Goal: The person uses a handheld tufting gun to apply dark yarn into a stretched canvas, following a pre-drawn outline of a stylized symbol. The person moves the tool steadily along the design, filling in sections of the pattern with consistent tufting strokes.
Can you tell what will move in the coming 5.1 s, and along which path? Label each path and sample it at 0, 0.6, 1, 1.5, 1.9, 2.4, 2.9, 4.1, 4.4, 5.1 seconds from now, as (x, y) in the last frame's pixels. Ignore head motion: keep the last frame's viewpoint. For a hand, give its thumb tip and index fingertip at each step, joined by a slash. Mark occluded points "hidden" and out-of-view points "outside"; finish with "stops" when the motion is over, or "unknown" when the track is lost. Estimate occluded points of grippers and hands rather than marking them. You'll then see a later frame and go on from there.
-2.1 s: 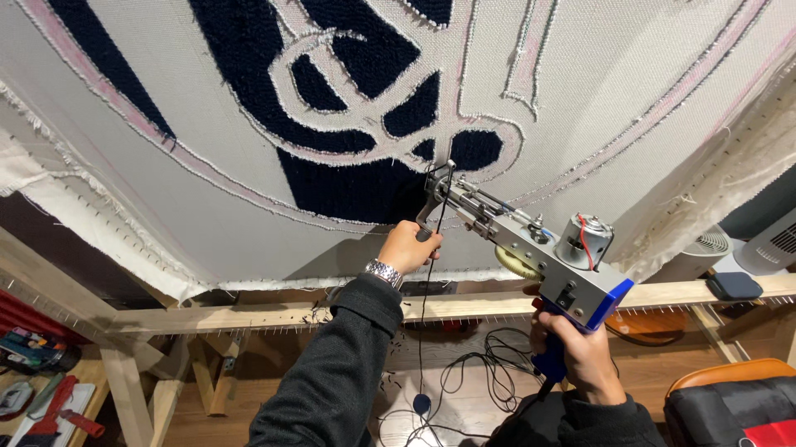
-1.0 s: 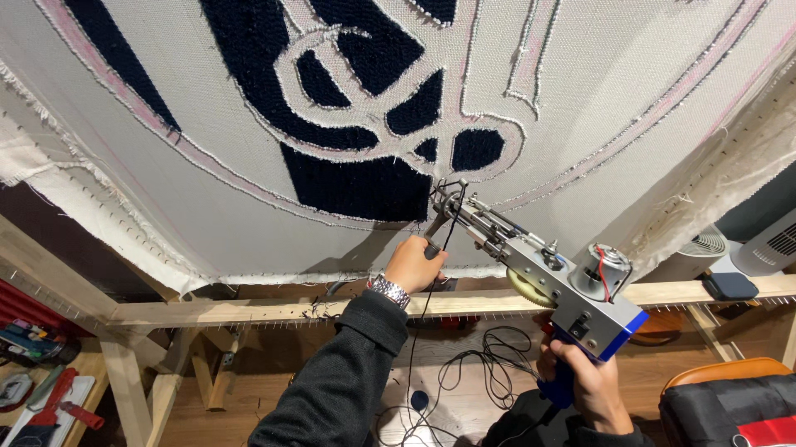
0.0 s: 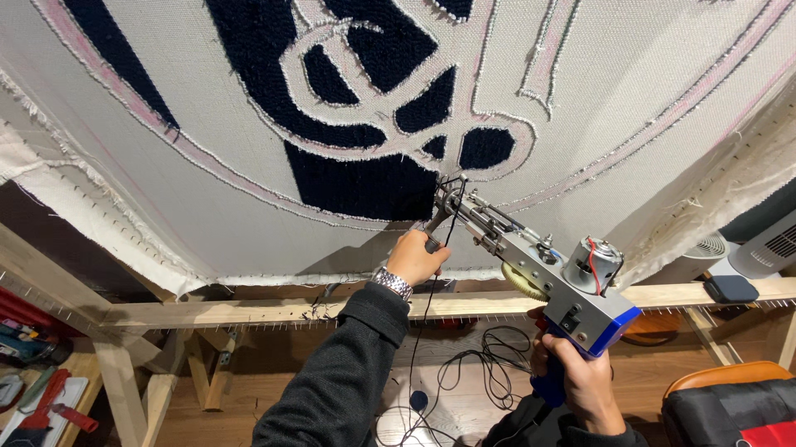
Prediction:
gray and blue tufting gun: (547, 276) (529, 253) (526, 246) (532, 243) (538, 244) (567, 281) (565, 310) (525, 286) (513, 276) (520, 269)
left hand: (448, 249)/(440, 265) (445, 231)/(430, 244) (444, 224)/(423, 236) (450, 224)/(413, 226) (446, 221)/(427, 229) (469, 255)/(459, 261) (466, 286)/(456, 293) (451, 278)/(431, 281) (448, 262)/(429, 256) (452, 255)/(429, 259)
right hand: (546, 335)/(535, 316) (518, 307)/(519, 317) (514, 296)/(502, 291) (519, 295)/(508, 289) (525, 298)/(515, 287) (570, 347)/(564, 354) (571, 376)/(566, 374) (526, 342)/(528, 341) (512, 324)/(519, 339) (521, 320)/(523, 334)

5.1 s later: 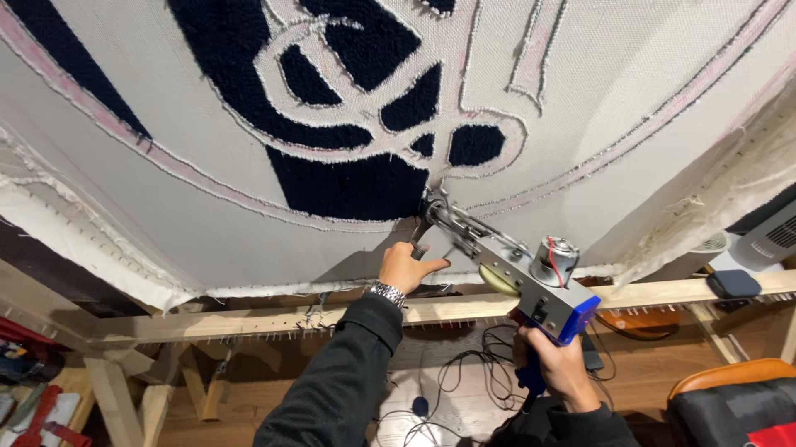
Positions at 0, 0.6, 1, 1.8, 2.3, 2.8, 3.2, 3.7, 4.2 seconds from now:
gray and blue tufting gun: (519, 274) (528, 263) (543, 284) (545, 311) (534, 299) (520, 280) (523, 274) (528, 266) (547, 290)
left hand: (448, 261)/(424, 265) (452, 251)/(415, 258) (451, 259)/(441, 267) (456, 299)/(445, 306) (454, 289)/(436, 299) (450, 267)/(429, 269) (451, 261)/(427, 261) (452, 251)/(429, 245) (448, 263)/(443, 281)
right hand: (521, 328)/(524, 342) (528, 322)/(516, 311) (542, 343)/(543, 347) (552, 373)/(539, 350) (539, 356)/(526, 340) (518, 332)/(521, 340) (527, 327)/(514, 320) (530, 321)/(519, 311) (554, 354)/(556, 350)

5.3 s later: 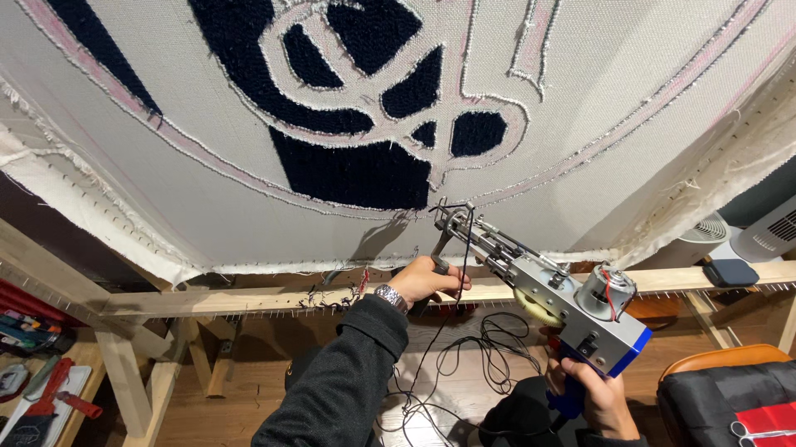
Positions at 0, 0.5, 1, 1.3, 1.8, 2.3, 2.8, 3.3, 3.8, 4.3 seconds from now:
gray and blue tufting gun: (555, 296) (555, 297) (555, 298) (554, 295) (543, 290) (534, 278) (514, 267) (518, 258) (541, 280) (536, 272)
left hand: (460, 283)/(468, 282) (467, 292)/(466, 292) (465, 298)/(464, 295) (449, 300)/(451, 299) (460, 295)/(445, 286) (457, 284)/(434, 276) (446, 259)/(426, 256) (450, 255)/(425, 257) (465, 279)/(438, 282) (463, 272)/(441, 273)
right hand: (565, 361)/(549, 340) (568, 365)/(561, 357) (569, 365)/(569, 359) (569, 362)/(563, 349) (555, 352)/(539, 338) (543, 338)/(530, 329) (513, 317)/(516, 324) (520, 306)/(509, 301) (553, 342)/(535, 327) (545, 330)/(530, 315)

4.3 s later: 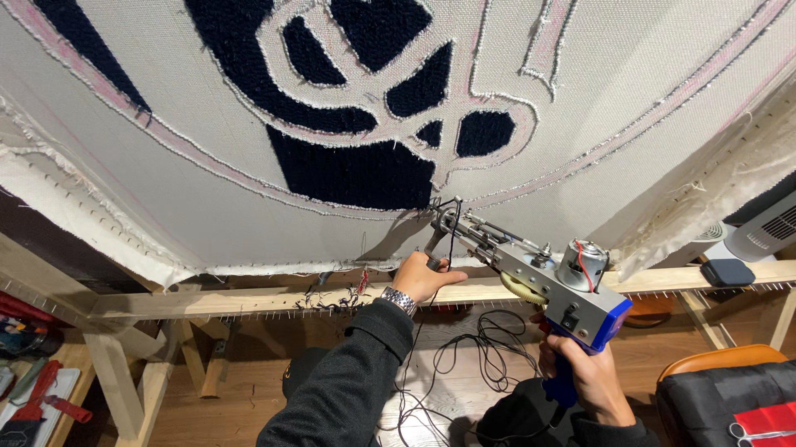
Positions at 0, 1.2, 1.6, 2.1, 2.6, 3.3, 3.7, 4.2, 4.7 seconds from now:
gray and blue tufting gun: (541, 277) (524, 253) (526, 248) (532, 243) (544, 262) (564, 297) (544, 287) (537, 276) (524, 258)
left hand: (466, 276)/(443, 277) (453, 248)/(429, 251) (453, 244)/(413, 244) (455, 235)/(424, 241) (459, 240)/(450, 244) (464, 276)/(449, 283) (454, 282)/(443, 282) (454, 272)/(437, 276) (453, 249)/(434, 247)
right hand: (551, 337)/(534, 321) (530, 306)/(540, 318) (534, 304)/(543, 318) (537, 301)/(527, 292) (540, 314)/(549, 307) (563, 352)/(581, 359) (547, 344)/(553, 337) (540, 332)/(542, 314) (527, 313)/(525, 309)

